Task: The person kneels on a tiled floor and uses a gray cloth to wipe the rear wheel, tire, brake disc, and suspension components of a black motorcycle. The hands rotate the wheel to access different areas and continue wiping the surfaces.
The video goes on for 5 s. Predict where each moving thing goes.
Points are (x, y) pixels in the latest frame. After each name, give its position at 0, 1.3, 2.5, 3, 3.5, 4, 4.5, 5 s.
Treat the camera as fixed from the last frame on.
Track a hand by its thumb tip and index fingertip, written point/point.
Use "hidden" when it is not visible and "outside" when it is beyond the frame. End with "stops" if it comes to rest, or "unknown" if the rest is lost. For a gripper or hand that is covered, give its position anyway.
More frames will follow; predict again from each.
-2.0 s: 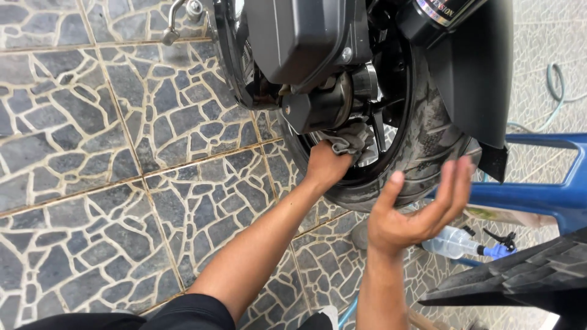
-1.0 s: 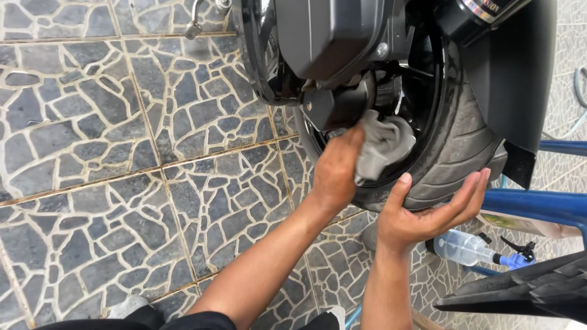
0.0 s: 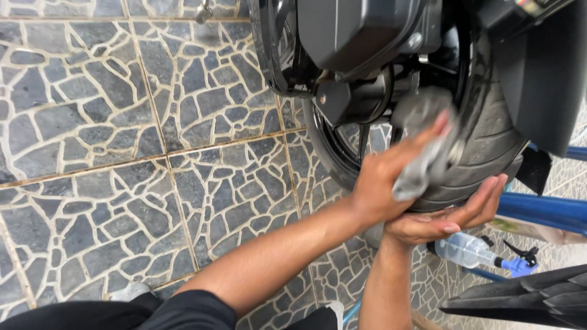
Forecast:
gray cloth: (425, 142) (402, 146) (401, 108) (431, 115) (429, 117) (391, 149) (377, 125) (372, 135)
left hand: (433, 172)/(444, 132) (379, 175)/(407, 152) (391, 129)/(396, 114) (414, 125)/(426, 110) (414, 123)/(418, 115) (384, 164)/(383, 159) (393, 128)/(396, 130) (374, 152)/(378, 151)
right hand: (453, 229)/(489, 176) (470, 210)/(494, 167) (468, 207)/(493, 172) (466, 207)/(495, 174) (466, 207)/(495, 173) (469, 205)/(496, 170) (465, 203)/(495, 169) (464, 202)/(495, 170)

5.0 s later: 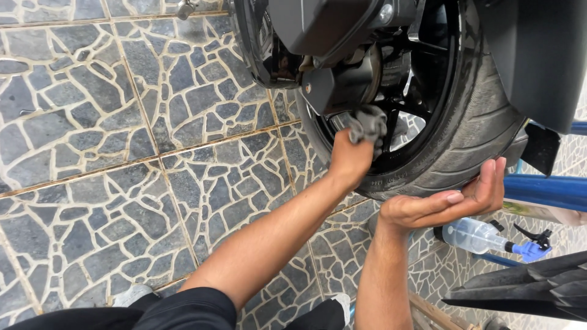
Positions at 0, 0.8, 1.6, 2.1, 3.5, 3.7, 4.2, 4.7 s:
gray cloth: (367, 126) (368, 133) (370, 122) (380, 120) (423, 101) (389, 120) (368, 135) (370, 155)
left hand: (369, 143)/(374, 141) (348, 144)/(358, 129) (342, 161)/(357, 137) (362, 150)/(369, 123) (404, 123)/(408, 95) (364, 158)/(369, 128) (371, 133)/(371, 145) (351, 169)/(357, 162)
right hand: (456, 193)/(488, 158) (457, 197)/(487, 160) (465, 194)/(490, 160) (470, 197)/(495, 164) (470, 199)/(493, 171) (470, 198)/(493, 168) (468, 196)/(493, 165) (461, 193)/(486, 163)

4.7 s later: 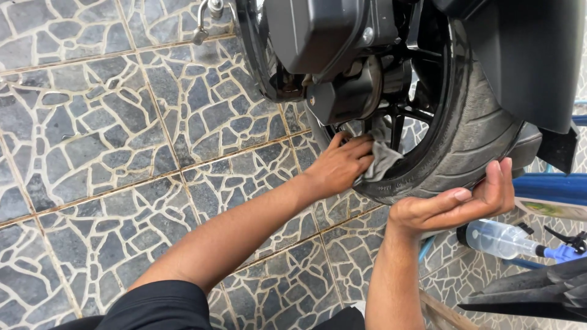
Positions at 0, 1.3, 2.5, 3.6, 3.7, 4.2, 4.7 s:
gray cloth: (379, 154) (371, 138) (369, 137) (333, 134) (337, 130) (341, 150) (349, 149)
left hand: (360, 169)/(366, 162) (359, 159)/(371, 136) (365, 155)/(352, 113) (316, 148)/(325, 130) (326, 155)/(343, 140) (335, 169)/(342, 135) (352, 163)/(359, 144)
right hand: (464, 191)/(489, 160) (471, 191)/(495, 159) (466, 195)/(492, 166) (477, 201)/(496, 174) (476, 200)/(497, 172) (475, 206)/(493, 176) (473, 203)/(492, 167)

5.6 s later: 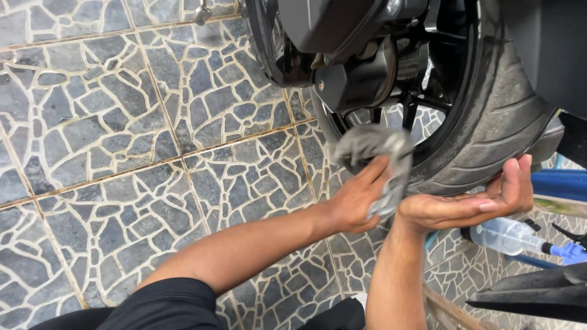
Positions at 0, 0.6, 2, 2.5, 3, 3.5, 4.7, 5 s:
gray cloth: (378, 158) (373, 148) (379, 132) (378, 130) (411, 123) (384, 127) (361, 122) (360, 113)
left hand: (380, 203)/(394, 169) (376, 187)/(387, 160) (391, 130)/(402, 131) (389, 158)/(394, 144) (430, 118)/(404, 132) (411, 135)/(397, 150) (382, 125)/(365, 131) (380, 111)/(362, 109)
right hand: (488, 206)/(505, 155) (487, 206)/(506, 158) (483, 200)/(505, 154) (482, 202)/(507, 156) (484, 199)/(507, 158) (482, 194)/(501, 157) (474, 188)/(508, 157) (479, 193)/(503, 159)

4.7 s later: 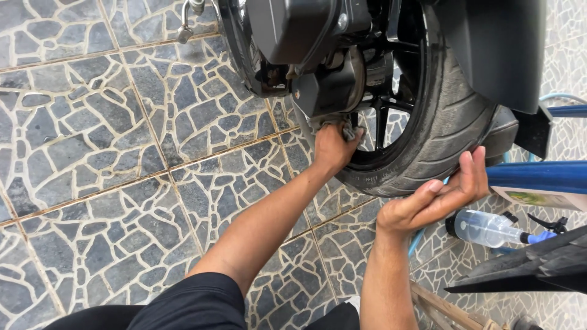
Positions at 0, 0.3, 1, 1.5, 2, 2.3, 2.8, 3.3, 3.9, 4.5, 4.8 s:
gray cloth: (341, 128) (340, 120) (337, 122) (332, 128) (346, 132) (364, 136) (380, 127) (357, 142) (323, 139) (362, 144) (344, 146)
black motorcycle rear wheel with tire: (393, 101) (393, 101) (393, 101) (393, 100) (387, 93) (384, 94) (391, 94) (390, 99) (394, 88) (393, 90) (393, 94)
left hand: (361, 130)/(346, 137) (358, 117)/(341, 116) (354, 113)/(343, 124) (353, 144)/(344, 142) (370, 141)/(361, 143) (381, 142)/(375, 145) (393, 169)/(399, 132) (352, 182)/(367, 158) (331, 168)/(338, 153) (364, 169)/(374, 151) (341, 186)/(353, 154)
right hand: (438, 183)/(464, 152) (442, 187)/(461, 154) (437, 193)/(462, 163) (385, 179)/(455, 181) (392, 169)/(474, 158) (420, 170)/(477, 145) (433, 169)/(457, 139) (434, 168)/(453, 137) (379, 176)/(437, 171) (388, 180)/(446, 171) (404, 190)/(455, 176)

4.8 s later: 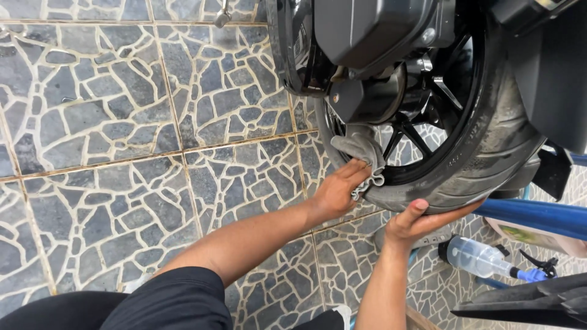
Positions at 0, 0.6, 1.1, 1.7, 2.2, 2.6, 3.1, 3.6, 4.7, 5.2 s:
gray cloth: (362, 156) (404, 129) (394, 147) (350, 144) (373, 145) (390, 144) (404, 147) (355, 150) (357, 136) (372, 144)
black motorcycle rear wheel with tire: (427, 114) (424, 112) (423, 115) (413, 111) (413, 119) (416, 118) (421, 117) (421, 118) (416, 112) (417, 108)
left hand: (353, 194)/(371, 166) (417, 130)/(403, 140) (407, 159)/(396, 166) (354, 175)/(361, 158) (390, 154)/(380, 159) (372, 172)/(391, 144) (396, 163)/(401, 149) (378, 172)/(377, 159) (368, 151)/(360, 145) (375, 152)/(371, 152)
right hand: (426, 206)/(479, 200) (463, 170)/(516, 150) (464, 178)/(513, 158) (375, 190)/(433, 200) (421, 183)/(502, 181) (434, 185)/(509, 179) (438, 190)/(512, 185) (437, 188)/(507, 180) (396, 186)/(472, 193) (414, 182)/(498, 182)

